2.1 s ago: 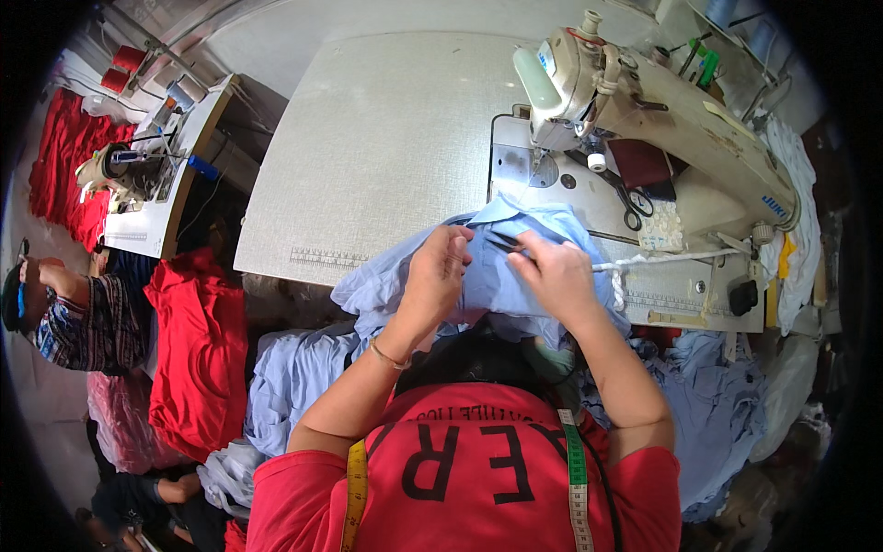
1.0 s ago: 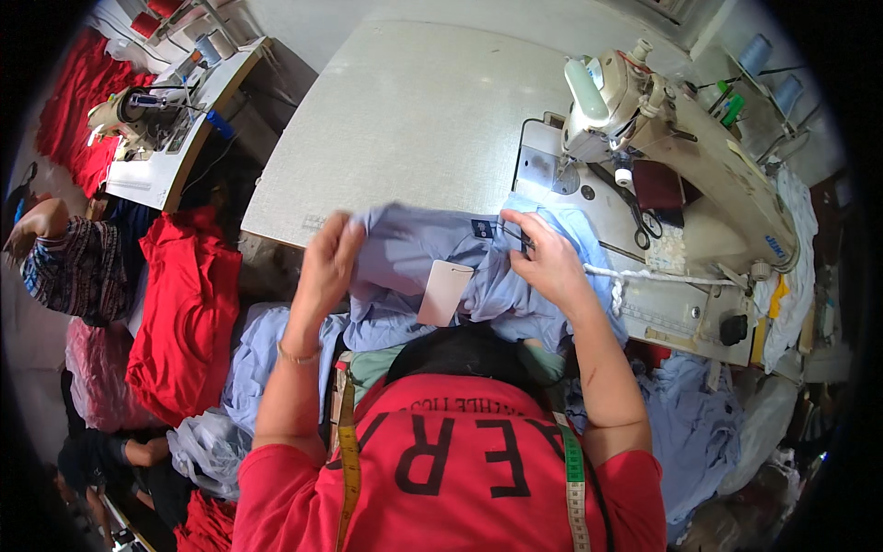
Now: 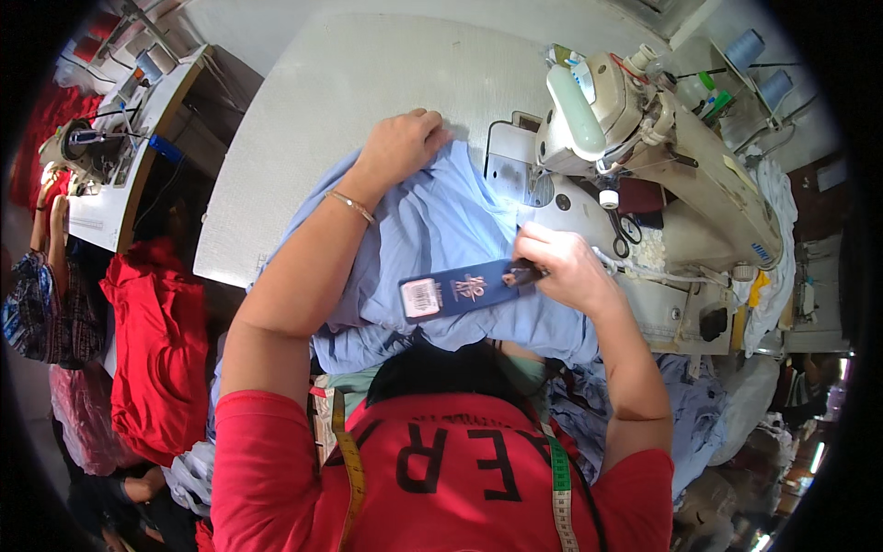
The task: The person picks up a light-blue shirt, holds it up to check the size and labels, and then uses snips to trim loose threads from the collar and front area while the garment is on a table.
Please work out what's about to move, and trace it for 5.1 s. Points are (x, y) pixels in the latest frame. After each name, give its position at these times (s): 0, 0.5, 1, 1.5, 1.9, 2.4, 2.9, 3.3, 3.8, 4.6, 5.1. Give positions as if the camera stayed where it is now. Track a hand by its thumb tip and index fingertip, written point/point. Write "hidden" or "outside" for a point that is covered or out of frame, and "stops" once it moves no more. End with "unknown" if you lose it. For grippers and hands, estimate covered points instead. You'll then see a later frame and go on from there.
light-blue shirt with hang tag: (435, 248) (425, 267) (431, 271) (436, 273) (429, 272) (426, 282) (429, 278) (429, 277) (429, 276) (427, 293) (439, 295)
black thread snips on a white cord: (526, 273) (534, 312) (540, 328) (539, 331) (529, 313) (533, 302) (535, 302) (538, 299) (525, 295) (538, 290) (526, 344)
left hand: (448, 135)/(434, 129) (478, 218)/(471, 206) (460, 245)/(500, 211) (459, 248)/(500, 213) (476, 257)/(497, 245) (508, 306)/(502, 289) (502, 282)/(498, 278) (503, 284)/(500, 278) (504, 286)/(500, 280) (480, 287)/(479, 297) (482, 299)/(479, 297)
right hand: (529, 269)/(518, 256) (525, 309)/(521, 292) (538, 319)/(529, 309) (528, 331)/(529, 312) (518, 313)/(532, 301) (520, 310)/(534, 248) (518, 314)/(530, 254) (527, 311)/(533, 286) (520, 303)/(526, 291) (522, 303)/(528, 276) (524, 340)/(518, 335)

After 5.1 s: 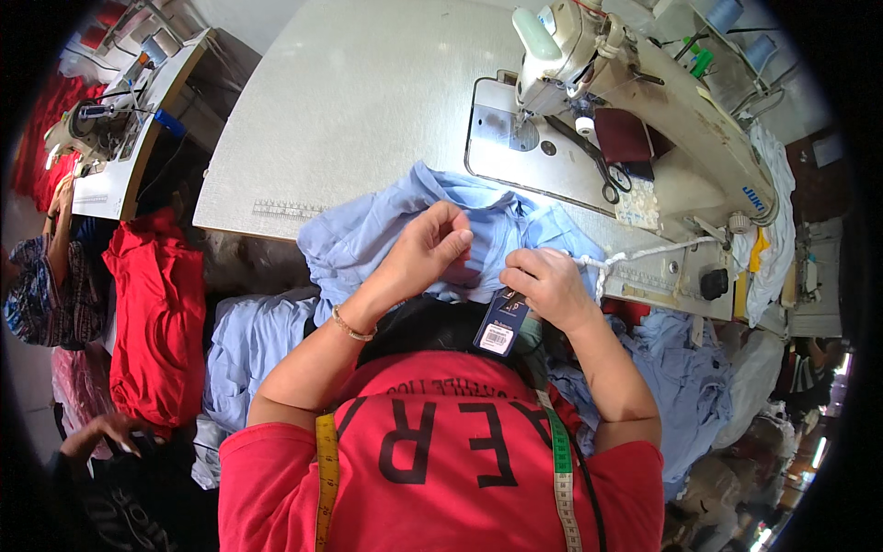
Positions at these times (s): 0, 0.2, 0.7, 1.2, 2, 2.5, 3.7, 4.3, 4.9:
light-blue shirt with hang tag: (428, 235) (432, 235) (430, 224) (431, 230) (434, 228) (431, 229) (444, 251) (471, 277) (250, 302)
black thread snips on a white cord: (517, 286) (522, 290) (552, 236) (546, 270) (525, 264) (508, 258) hidden hidden (647, 257)
left hand: (470, 235)/(467, 235) (473, 272)/(484, 254) (491, 249)/(489, 254) (489, 226)/(493, 243) (488, 226)/(491, 243) (483, 221)/(487, 235) (241, 206)/(225, 193) (424, 258)/(421, 241) (95, 275)/(58, 245)
right hand: (515, 282)/(508, 276) (522, 276)/(516, 270) (545, 225)/(544, 219) (543, 263)/(527, 253) (508, 276)/(520, 261) (503, 268)/(516, 260) (579, 219)/(581, 210) (613, 231)/(615, 223) (601, 66)/(556, 28)

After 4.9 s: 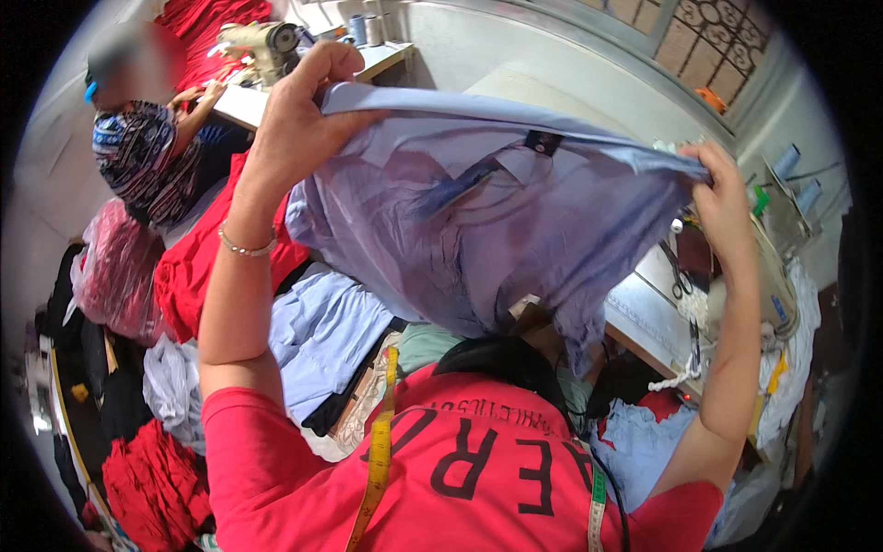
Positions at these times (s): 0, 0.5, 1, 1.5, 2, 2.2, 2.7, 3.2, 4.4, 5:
light-blue shirt with hang tag: (483, 221) (503, 230) (434, 218) (497, 232) (503, 241) (502, 225) (500, 210) (494, 213) stops
left hand: (378, 120)/(363, 74) (294, 131)/(304, 81) (255, 129)/(267, 117) (434, 112)/(432, 109) (446, 118)/(446, 115) (445, 119)/(445, 111) (498, 258)/(500, 240) (470, 217)/(470, 221) (450, 242)/(465, 230) (463, 245)/(467, 234)
right hand: (697, 183)/(681, 158) (698, 146)/(701, 126) (640, 181)/(625, 154) (592, 136)/(601, 134) (547, 189)/(548, 179) (522, 250)/(516, 226) (538, 243)/(528, 215) stops

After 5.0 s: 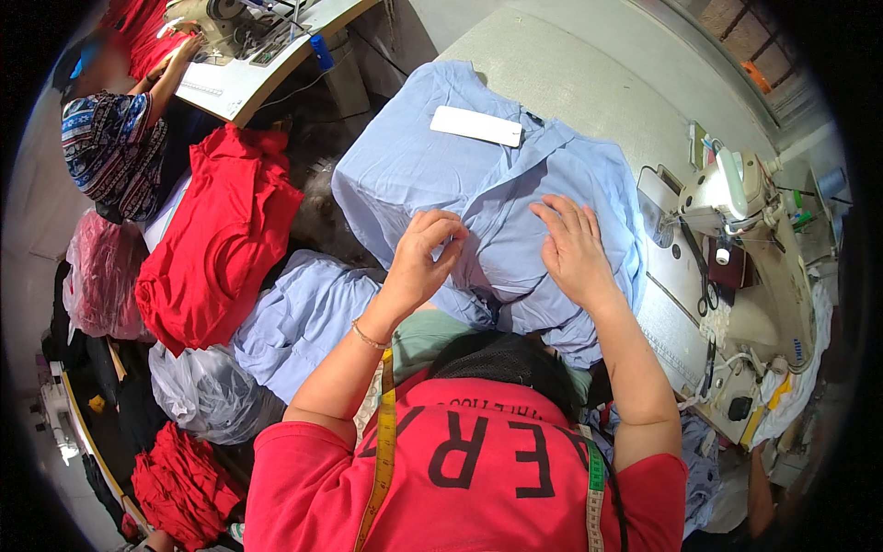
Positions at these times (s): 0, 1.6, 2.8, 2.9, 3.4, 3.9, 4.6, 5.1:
light-blue shirt with hang tag: (494, 207) (495, 205) (500, 208) (500, 209) (498, 208) (514, 204) (533, 217) (516, 217)
left hand: (457, 249)/(462, 237) (461, 255)/(475, 231) (470, 253)/(474, 240) (470, 258)/(481, 244) (465, 236)/(461, 234) (456, 251)/(462, 242) (479, 253)/(477, 252) (482, 258)/(484, 254)
right hand: (550, 241)/(539, 208) (524, 268)/(494, 251) (527, 273)/(502, 261) (527, 272)/(502, 260) (529, 272)/(501, 258) (550, 289)/(532, 269) (675, 300)/(673, 284) (713, 369)/(719, 358)

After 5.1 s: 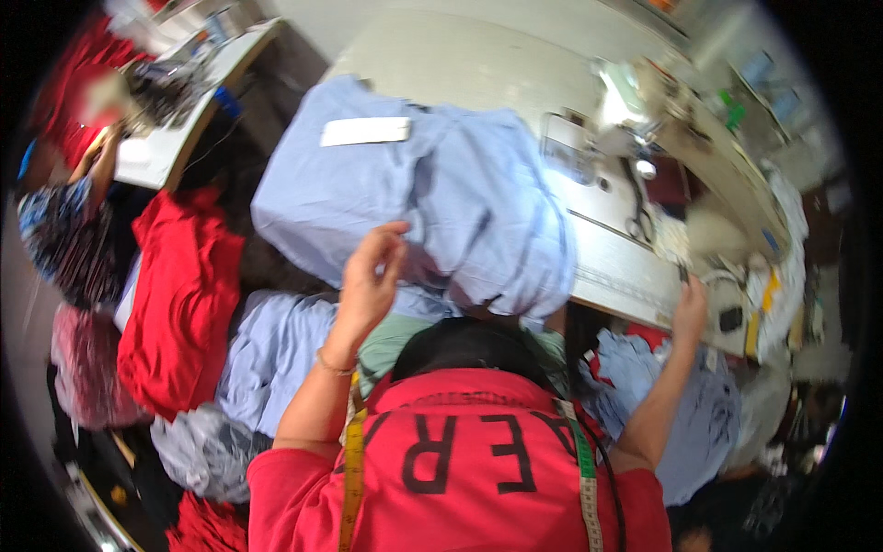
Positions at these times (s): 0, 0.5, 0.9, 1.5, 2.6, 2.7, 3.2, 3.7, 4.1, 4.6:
light-blue shirt with hang tag: (421, 200) (403, 194) (402, 193) (405, 193) (403, 192) (403, 192) (407, 205) (395, 209) (404, 219) (413, 219)
black thread snips on a white cord: (683, 275) (457, 263) (427, 251) (452, 242) (434, 241) (441, 241) (614, 212) (638, 255) stops
left hand: (400, 249)/(400, 245) (407, 252)/(408, 257) (407, 255)/(408, 260) (412, 244)/(408, 232) (406, 244)/(403, 235) (406, 243)/(402, 235) (345, 232)/(361, 232) (372, 253)/(368, 245) (299, 232)/(288, 231) (343, 253)/(354, 255)
right hand: (686, 287)/(689, 275) (464, 274)/(472, 260) (438, 264)/(448, 252) (448, 254)/(459, 239) (439, 254)/(453, 243) (443, 255)/(456, 241) (616, 227)/(619, 206) (501, 277)/(500, 256) (543, 255)/(531, 228) (558, 241)/(548, 228)

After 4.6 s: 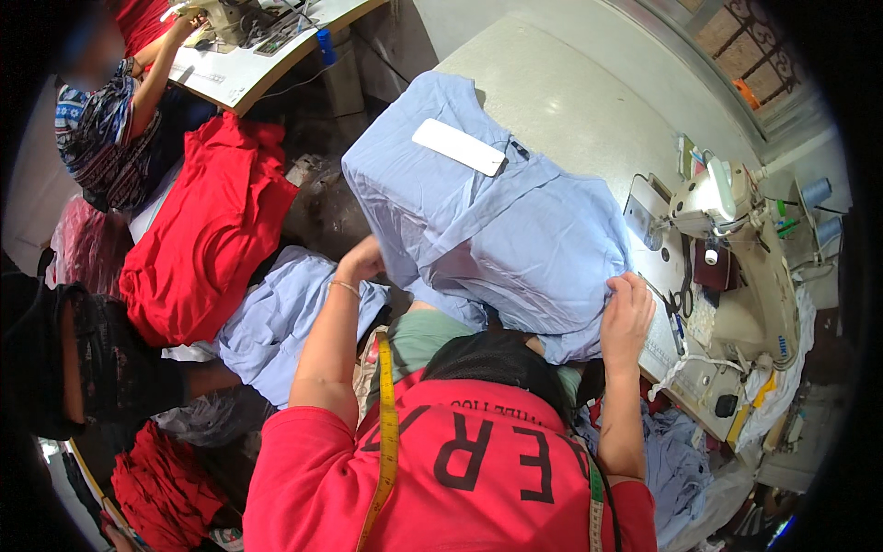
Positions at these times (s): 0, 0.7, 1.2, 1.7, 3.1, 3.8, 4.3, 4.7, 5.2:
light-blue shirt with hang tag: (486, 228) (469, 219) (338, 270) (228, 307) (258, 297) (298, 331) stops
left hand: (400, 236)/(409, 241) (368, 201)/(393, 201) (115, 307)/(130, 257) (37, 332)/(41, 313) (212, 438)/(209, 425) (279, 403)/(261, 397) (334, 334)/(329, 322) (315, 323)/(293, 306) (531, 233)/(550, 219)
right hand: (617, 294)/(612, 280) (522, 308)/(528, 287) (535, 255)/(516, 240) (438, 209)/(389, 214) (361, 233)/(351, 226) (396, 272)/(374, 260) (352, 345)/(333, 342) (352, 544)/(292, 533) outside

